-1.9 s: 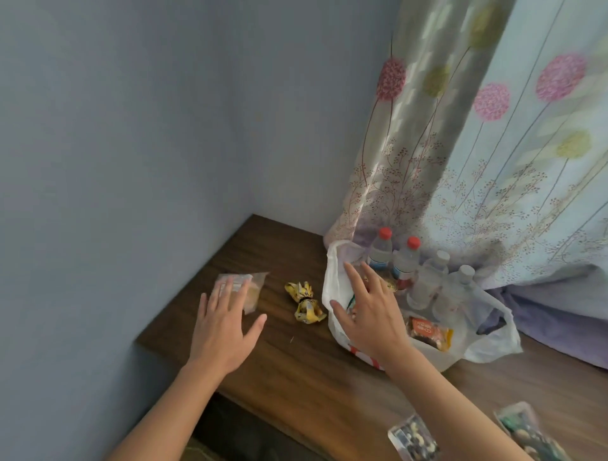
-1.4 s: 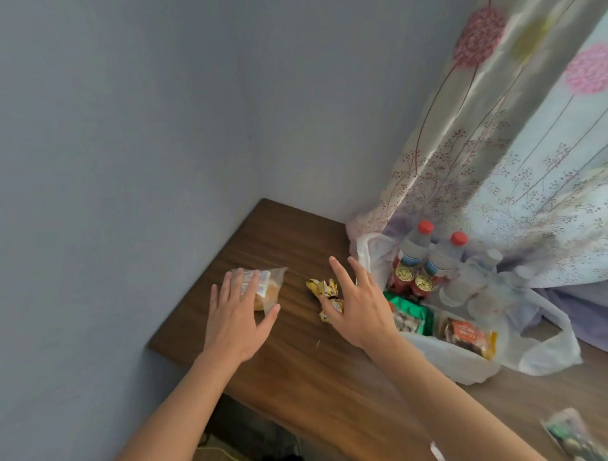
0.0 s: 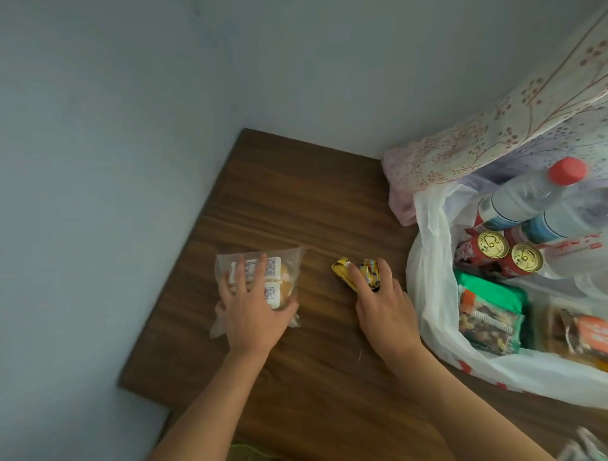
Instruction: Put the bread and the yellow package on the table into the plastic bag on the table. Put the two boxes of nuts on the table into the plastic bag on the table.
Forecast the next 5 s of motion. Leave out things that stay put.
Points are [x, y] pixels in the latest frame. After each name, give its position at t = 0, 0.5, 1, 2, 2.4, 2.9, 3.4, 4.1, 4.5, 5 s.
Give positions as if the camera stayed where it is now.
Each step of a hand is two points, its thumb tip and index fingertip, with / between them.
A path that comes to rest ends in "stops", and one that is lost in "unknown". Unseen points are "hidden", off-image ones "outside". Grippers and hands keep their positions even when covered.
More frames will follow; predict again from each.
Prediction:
bread in clear wrapper: [258, 288] [251, 291] [268, 263] [582, 280] [597, 284] [519, 266] [506, 286] stops
yellow snack package: [357, 275] [354, 273] [375, 255] outside outside [591, 274] [607, 301] stops
left hand: [300, 297]/[262, 253] [286, 304]/[261, 269] [313, 283]/[280, 231] outside outside outside/[589, 250] outside/[598, 234] outside outside outside
right hand: [362, 303]/[355, 267] [359, 303]/[354, 267] [381, 290]/[392, 241] outside outside outside outside outside outside outside

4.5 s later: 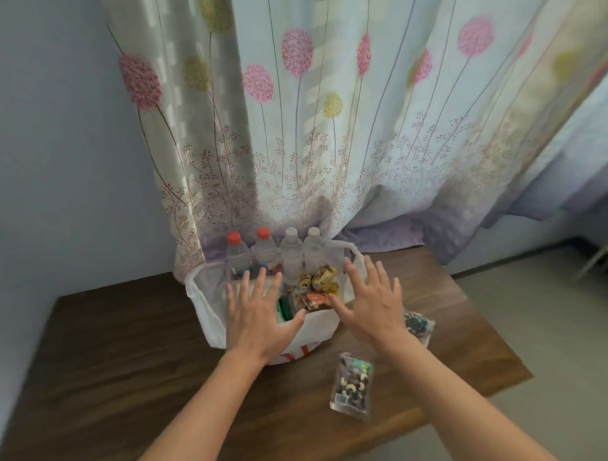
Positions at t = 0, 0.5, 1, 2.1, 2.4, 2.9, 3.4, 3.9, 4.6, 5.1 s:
clear box of nuts with green label: [352, 385] [352, 385] [352, 385] [352, 385] [355, 379] [348, 375] [346, 352] [341, 306] [264, 272] [255, 265]
clear box of nuts with green label: [416, 328] [416, 328] [416, 328] [416, 328] [401, 321] [398, 325] [401, 304] [411, 273] [348, 244] [305, 254]
left hand: [304, 307]/[279, 268] [382, 335]/[359, 287] [422, 330]/[389, 289] [378, 378]/[346, 354] [373, 381]/[341, 361] [366, 376]/[338, 359] [365, 349]/[331, 334] [365, 300]/[321, 286] [288, 266]/[239, 258] [272, 259]/[237, 250]
right hand: [329, 292]/[347, 256] [419, 328]/[444, 292] [457, 325]/[462, 282] [398, 337]/[399, 303] [398, 338]/[398, 307] [399, 337]/[395, 316] [401, 316]/[400, 294] [407, 287]/[406, 260] [341, 257]/[350, 242] [295, 262]/[313, 252]

